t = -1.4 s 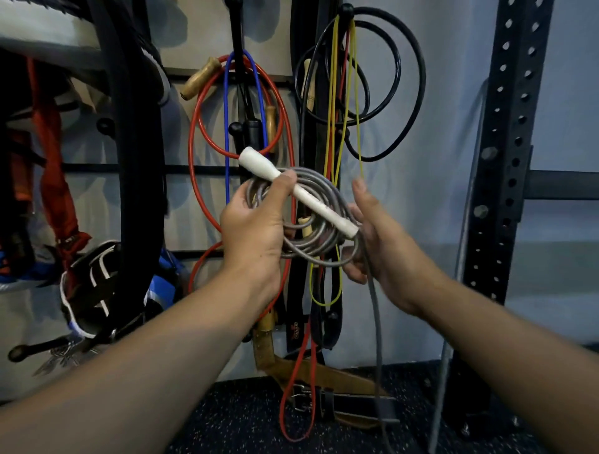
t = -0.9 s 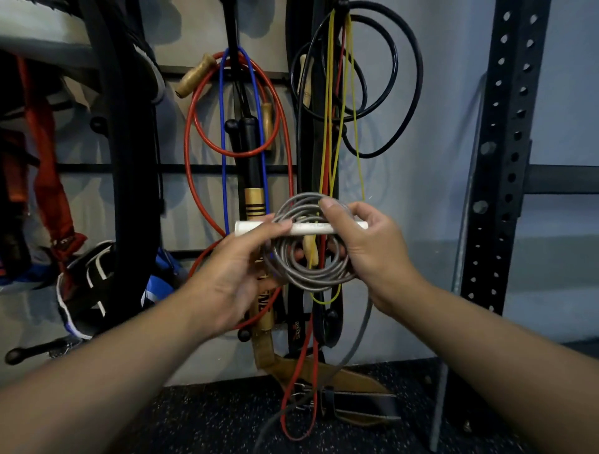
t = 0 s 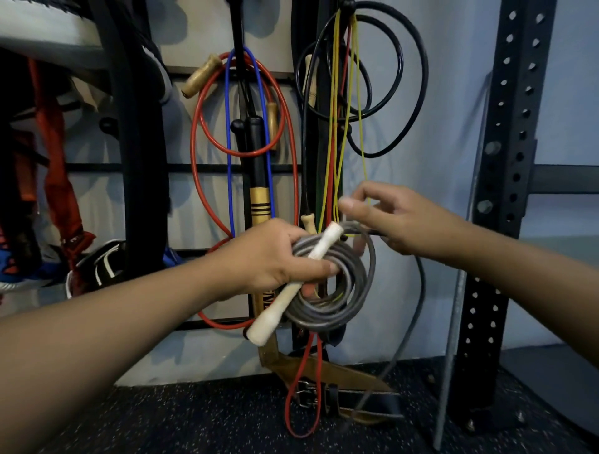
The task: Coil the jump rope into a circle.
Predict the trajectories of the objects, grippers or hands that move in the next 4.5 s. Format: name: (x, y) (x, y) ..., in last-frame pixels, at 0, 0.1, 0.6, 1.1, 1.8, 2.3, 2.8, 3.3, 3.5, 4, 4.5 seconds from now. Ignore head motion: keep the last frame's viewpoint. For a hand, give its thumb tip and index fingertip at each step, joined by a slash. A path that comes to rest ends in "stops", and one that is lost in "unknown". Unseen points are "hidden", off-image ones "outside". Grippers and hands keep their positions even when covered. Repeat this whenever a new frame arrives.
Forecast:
gray jump rope with white handle: (323, 279) (329, 257) (315, 205) (321, 241) (332, 278) (306, 218) (324, 235) (342, 255) (345, 268) (313, 248) (297, 255)
left hand: (336, 262)/(322, 269) (333, 236)/(322, 251) (307, 192)/(317, 211) (307, 226)/(279, 196) (368, 278)/(353, 239) (310, 184)/(299, 189) (316, 225)/(310, 224) (360, 265)/(346, 167) (349, 264)/(344, 249) (311, 230)/(310, 226) (292, 220)/(291, 239)
right hand: (344, 196)/(351, 220) (360, 178)/(353, 225) (331, 201)/(314, 227) (330, 231)/(347, 234) (330, 252)/(331, 202) (348, 189)/(337, 226) (340, 203)/(346, 218) (316, 219)/(328, 202) (314, 226)/(326, 209) (316, 234)/(317, 234) (312, 226)/(304, 246)

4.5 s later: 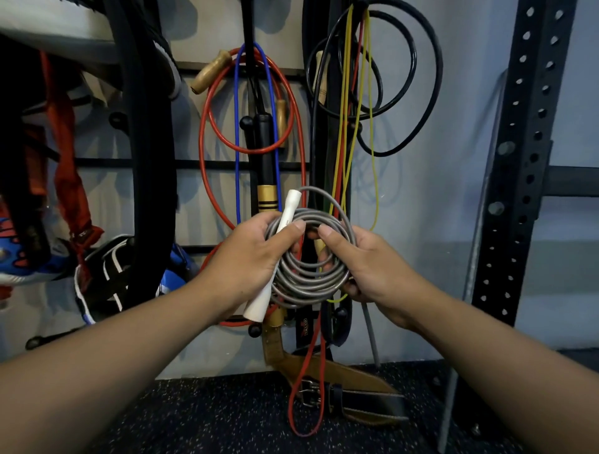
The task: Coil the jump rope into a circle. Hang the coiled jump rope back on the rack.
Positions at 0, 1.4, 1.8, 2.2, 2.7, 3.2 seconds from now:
gray jump rope with white handle: (307, 255) outside outside (246, 21) (250, 48) (248, 33)
left hand: (302, 219)/(301, 238) outside outside (235, 8)/(239, 16) (240, 25)/(243, 46) (241, 21)/(246, 31)
right hand: (323, 226)/(314, 246) outside outside (253, 4)/(249, 12) (255, 37)/(258, 49) (251, 5)/(257, 29)

